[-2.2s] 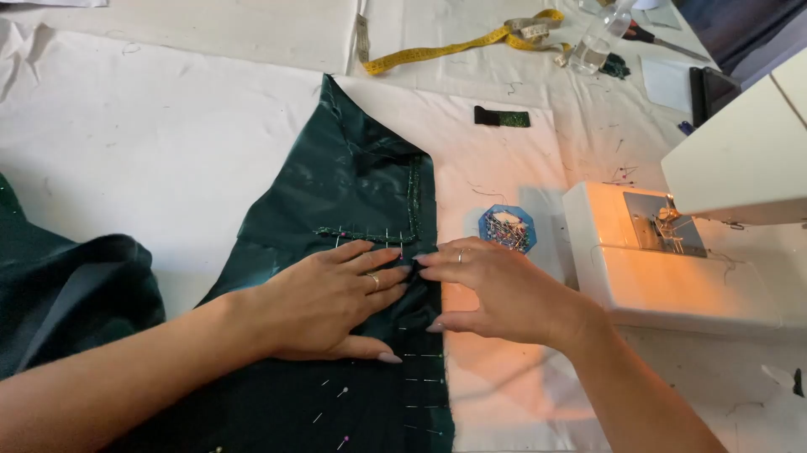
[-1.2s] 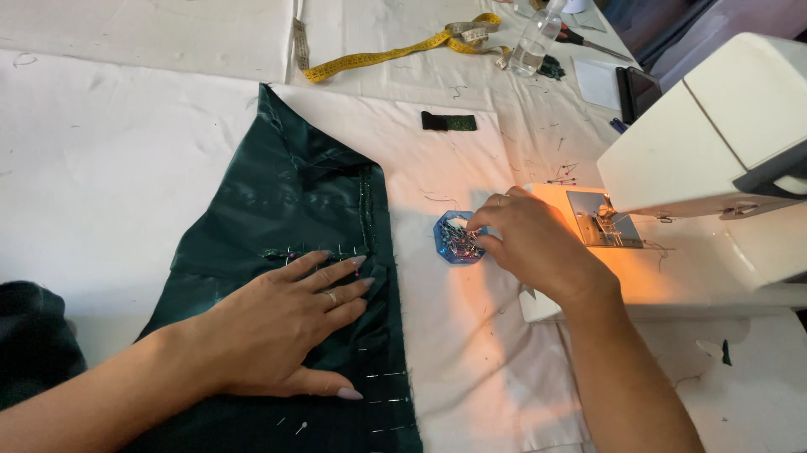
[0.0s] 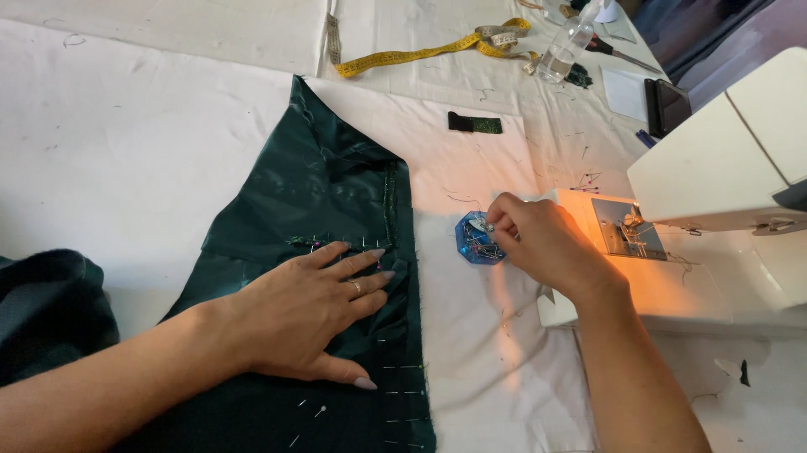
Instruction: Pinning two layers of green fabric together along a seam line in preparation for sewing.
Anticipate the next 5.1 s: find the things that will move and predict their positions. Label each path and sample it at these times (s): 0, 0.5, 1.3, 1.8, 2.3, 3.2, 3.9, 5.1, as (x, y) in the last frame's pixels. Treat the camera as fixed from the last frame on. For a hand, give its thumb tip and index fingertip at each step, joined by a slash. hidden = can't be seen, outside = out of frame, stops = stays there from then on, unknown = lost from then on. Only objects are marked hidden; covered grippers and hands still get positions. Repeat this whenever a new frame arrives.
straight sewing pin: (489, 228) (489, 225) (497, 210) (412, 263) (407, 265) stops
right hand: (502, 234)/(492, 232) (500, 231)/(495, 231) (512, 211)/(510, 210) (422, 256)/(428, 263) (418, 262)/(423, 267) (429, 276)/(430, 285) (445, 273)/(431, 275) (427, 270)/(423, 275)

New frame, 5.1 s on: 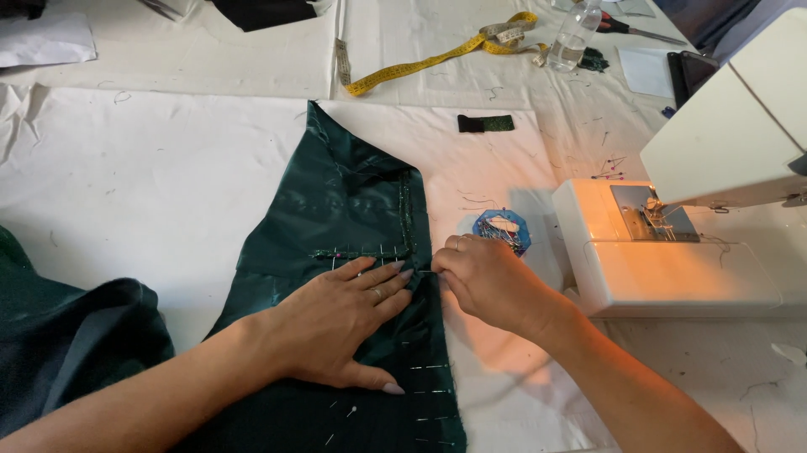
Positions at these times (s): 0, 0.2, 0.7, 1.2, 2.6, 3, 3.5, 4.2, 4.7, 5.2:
left hand: (398, 391)/(414, 294) (399, 389)/(414, 294) (403, 371)/(410, 293) (408, 367)/(420, 282) (383, 372)/(419, 278) (381, 379)/(421, 276) (394, 359)/(418, 273) (404, 357)/(429, 255) (408, 358)/(435, 240) (403, 379)/(426, 258)
right hand: (443, 270)/(440, 275) (441, 272)/(439, 276) (444, 269)/(440, 276) (447, 272)/(444, 280) (454, 276)/(442, 278) (442, 275)/(451, 273) (453, 266)/(454, 268) (444, 270)/(449, 271) (448, 271)/(445, 266) (451, 265)/(452, 273)

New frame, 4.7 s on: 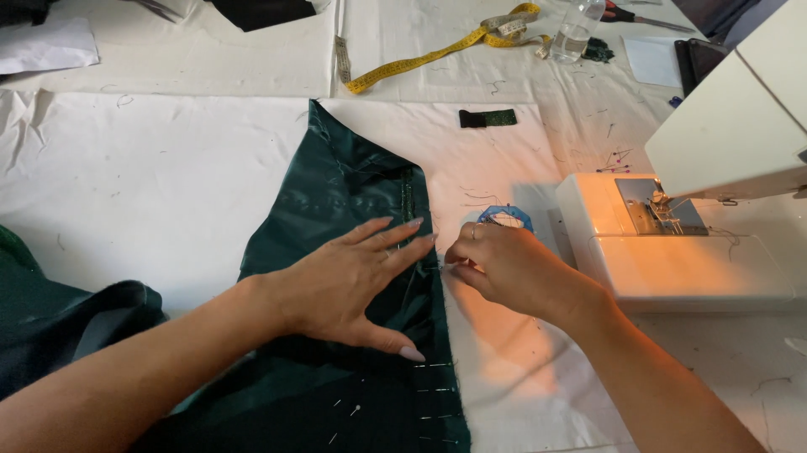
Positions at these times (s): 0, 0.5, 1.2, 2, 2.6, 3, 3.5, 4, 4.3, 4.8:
left hand: (411, 359)/(437, 238) (406, 380)/(428, 256) (412, 387)/(428, 266) (409, 381)/(427, 260) outside/(412, 354) outside/(413, 349) (501, 282)/(519, 193) (484, 269)/(501, 186) (472, 256)/(488, 186) (493, 223)/(499, 213)
right hand: (451, 269)/(449, 263) (454, 263)/(455, 271) (442, 268)/(448, 277) (519, 189)/(514, 192) (514, 222)/(523, 230) (527, 209)/(512, 219) (526, 231)/(523, 227) (514, 243)/(508, 241) (516, 234)/(512, 234) (530, 226)/(521, 224)

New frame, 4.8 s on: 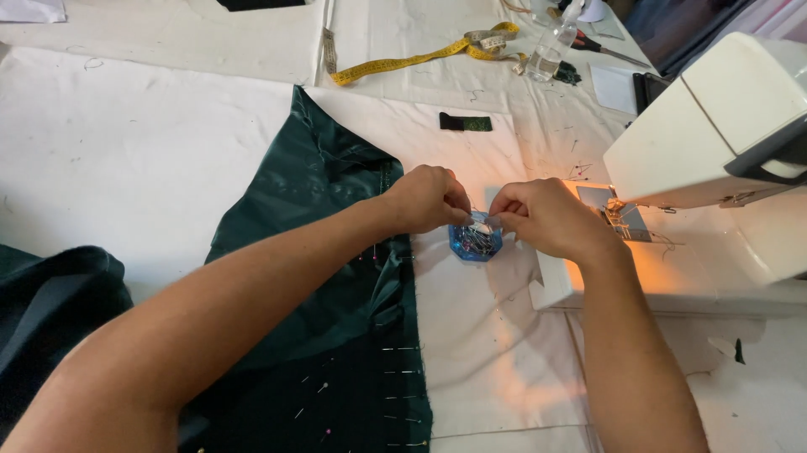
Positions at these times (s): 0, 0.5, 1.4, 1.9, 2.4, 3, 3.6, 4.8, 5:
straight sewing pin: (485, 219) (484, 215) (453, 211) (427, 237) (398, 261) (397, 262) (405, 261) (397, 279) (400, 278)
left hand: (466, 216)/(472, 208) (485, 207)/(475, 206) (404, 283)/(393, 281) (375, 354)/(394, 297) (376, 354)/(391, 300) (372, 353)/(390, 294) (369, 354)/(389, 291) (359, 358)/(391, 292) (362, 360)/(386, 292)
right hand: (500, 219)/(492, 218) (488, 227)/(483, 198) (458, 213)/(450, 210) (433, 238)/(434, 239) (406, 263)/(408, 261) (409, 264)/(410, 262) (420, 265)/(423, 266) (413, 279)/(410, 279) (415, 272)/(415, 285)

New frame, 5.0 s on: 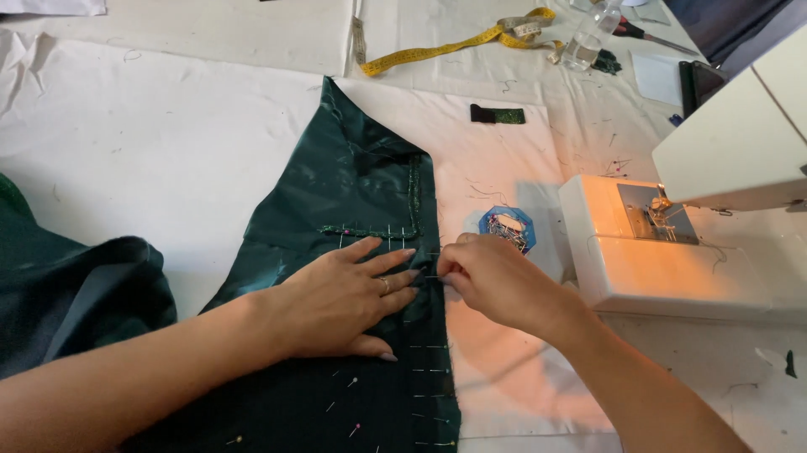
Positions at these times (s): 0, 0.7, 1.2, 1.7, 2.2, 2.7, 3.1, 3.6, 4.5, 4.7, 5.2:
left hand: (393, 360)/(417, 291) (402, 360)/(416, 300) (400, 361)/(417, 300) (402, 365)/(416, 299) (423, 371)/(437, 283) (445, 338)/(458, 252) (444, 303)/(458, 225) (433, 265)/(453, 210) (510, 222)/(513, 212) (515, 222)/(514, 207) (511, 217)/(513, 204)
right hand: (447, 272)/(447, 285) (474, 271)/(462, 285) (449, 280)/(439, 285) (434, 280)/(454, 269) (504, 229)/(511, 224) (524, 215)/(518, 223) (535, 221)/(524, 223) (530, 231)/(525, 231) (542, 225)/(528, 220) (541, 226)/(527, 214) (521, 223)/(524, 209)

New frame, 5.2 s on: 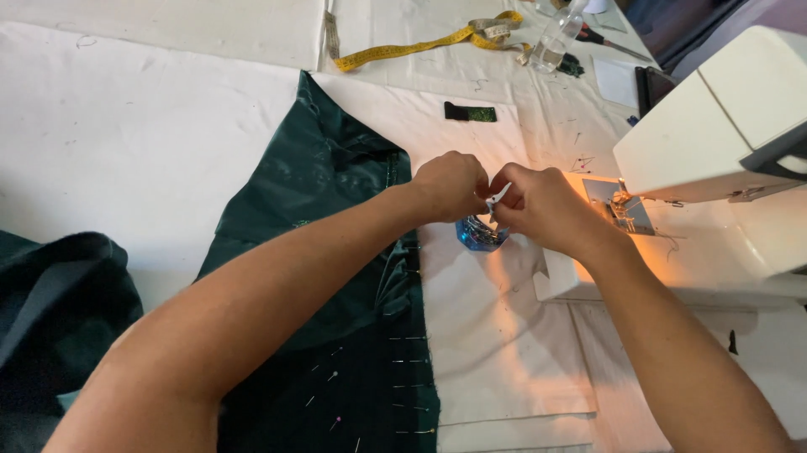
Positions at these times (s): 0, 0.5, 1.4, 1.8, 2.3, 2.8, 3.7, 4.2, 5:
straight sewing pin: (489, 201) (491, 203) (431, 268) (417, 288) (413, 278) (410, 282) (407, 287) (402, 286) (411, 287)
left hand: (481, 207)/(483, 195) (497, 226)/(490, 211) (398, 277)/(382, 276) (383, 417)/(404, 323) (382, 400)/(395, 306) (379, 399)/(396, 305) (374, 404)/(393, 308) stops
right hand: (491, 212)/(494, 198) (496, 205)/(496, 200) (447, 263)/(445, 272) (447, 281)/(443, 291) (442, 273)/(438, 283) (437, 285)/(427, 287) (427, 293)/(415, 287) (422, 294)/(408, 284) (426, 287)/(428, 283)

